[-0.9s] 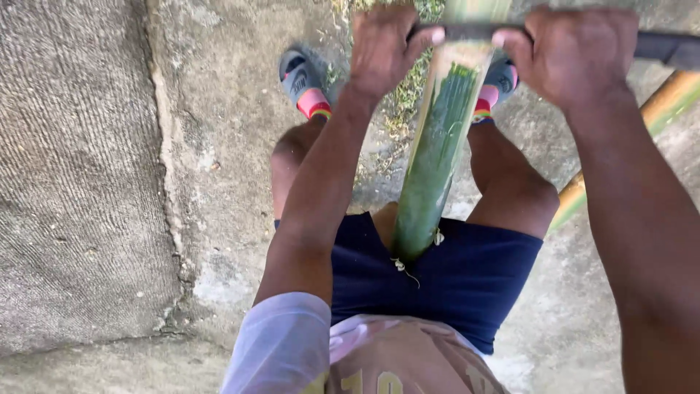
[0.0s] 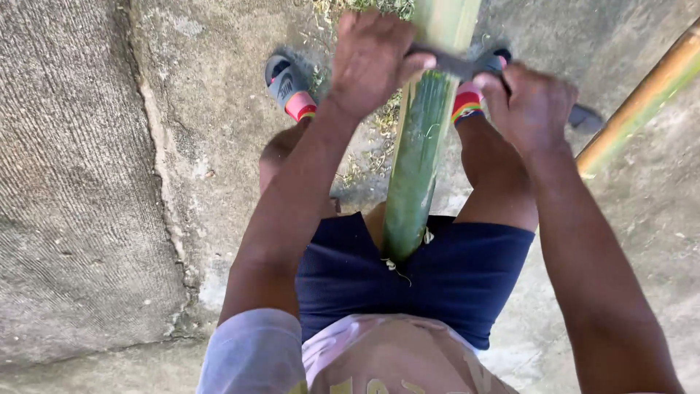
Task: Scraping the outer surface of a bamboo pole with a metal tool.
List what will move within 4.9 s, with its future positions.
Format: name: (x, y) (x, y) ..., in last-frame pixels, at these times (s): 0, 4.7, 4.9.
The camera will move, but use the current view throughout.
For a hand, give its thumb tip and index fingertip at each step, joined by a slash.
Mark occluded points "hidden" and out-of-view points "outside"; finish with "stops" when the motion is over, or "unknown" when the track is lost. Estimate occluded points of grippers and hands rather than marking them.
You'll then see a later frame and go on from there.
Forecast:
dark metal machete: (470, 70) (492, 24) (485, 1)
left hand: (437, 65)/(406, 44) (426, 18)/(401, 5) (412, 10)/outside
right hand: (480, 82)/(506, 92) (496, 26)/(530, 38) (480, 36)/(521, 47)

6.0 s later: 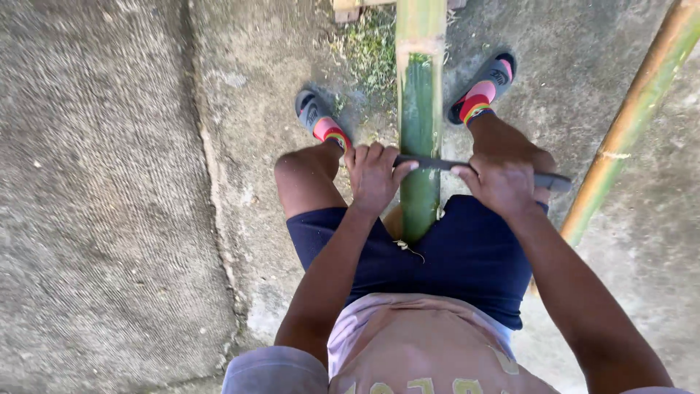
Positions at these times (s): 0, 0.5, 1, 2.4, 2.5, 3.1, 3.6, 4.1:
dark metal machete: (454, 166) (453, 87) (445, 28) (440, 181) (442, 163) (449, 21) (440, 50) (440, 139)
left hand: (416, 163)/(395, 155) (410, 92)/(384, 87) (404, 31)/(379, 18) (400, 190)/(377, 185) (402, 169)/(378, 167) (406, 22)/(382, 7) (403, 50)/(380, 38) (407, 141)/(385, 132)
right hand: (452, 170)/(477, 171) (453, 89)/(473, 91) (446, 33)/(463, 42) (442, 183)/(459, 182) (442, 165)/(460, 163) (457, 32)/(463, 23) (442, 60)/(457, 67) (439, 140)/(458, 147)

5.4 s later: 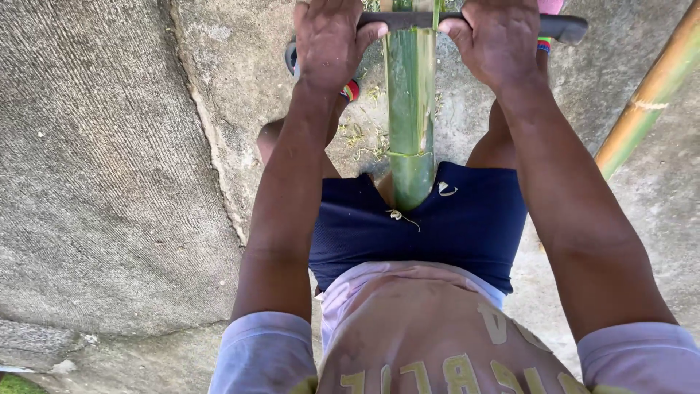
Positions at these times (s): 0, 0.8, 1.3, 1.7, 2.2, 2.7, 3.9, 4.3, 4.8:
dark metal machete: (440, 20) (452, 109) outside outside (446, 60) (451, 22) (450, 6) outside (449, 7)
left hand: (388, 31)/outside (404, 121)/(378, 118) outside unknown
right hand: (452, 31)/(466, 11) (454, 118)/(481, 121) unknown

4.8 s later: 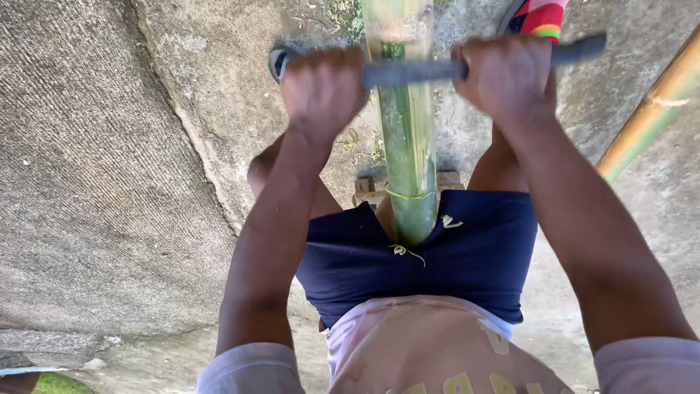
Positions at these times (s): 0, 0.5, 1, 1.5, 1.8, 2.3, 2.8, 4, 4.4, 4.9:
dark metal machete: (442, 70) (442, 114) (438, 111) (436, 49) (429, 63) (431, 53) (435, 90) (439, 71) (435, 108) (434, 62)
left hand: (354, 67)/(347, 83) (358, 109)/(350, 117) (360, 109)/(350, 112) (353, 46)/(338, 51) (341, 37)/(331, 53) (348, 42)/(335, 49) (356, 79)/(351, 89) (363, 69)/(357, 76) (371, 93)/(363, 97) (366, 65)/(361, 67)
right hand: (459, 63)/(472, 75) (452, 100)/(462, 105) (450, 105)/(455, 101) (447, 49)/(447, 37) (442, 56)/(449, 48) (446, 59)/(451, 51) (446, 92)/(451, 89) (454, 77)/(450, 72) (447, 104)/(444, 99) (447, 72)/(444, 63)

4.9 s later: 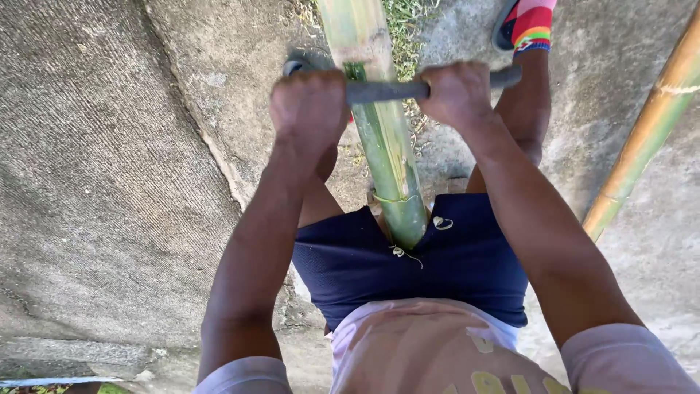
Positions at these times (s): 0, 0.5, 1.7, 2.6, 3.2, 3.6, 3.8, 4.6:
dark metal machete: (402, 90) (412, 136) (398, 72) (395, 49) (391, 30) (409, 131) (428, 181) (433, 143)
left hand: (335, 100)/(330, 102) (345, 136)/(339, 139) (329, 72)/(323, 82) unknown
right hand: (421, 97)/(417, 89) (428, 133)/(426, 127) (415, 62)/(421, 62) unknown

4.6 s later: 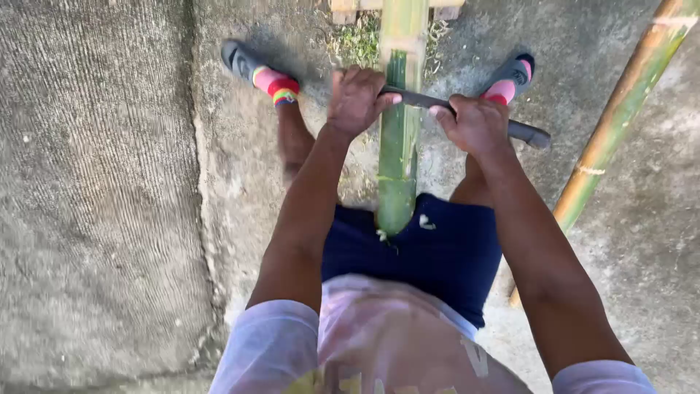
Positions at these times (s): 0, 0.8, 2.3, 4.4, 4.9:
dark metal machete: (437, 104) (430, 70) (433, 41) (433, 47) (437, 73)
left hand: (400, 103)/(382, 92) (406, 65)/(382, 52) (400, 41)/(382, 29) (405, 37)/(387, 22) (403, 69)/(385, 59)
right hand: (431, 113)/(455, 116) (433, 79)/(461, 88) (440, 58)/(465, 61) (426, 54)/(447, 55) (420, 81)/(446, 86)

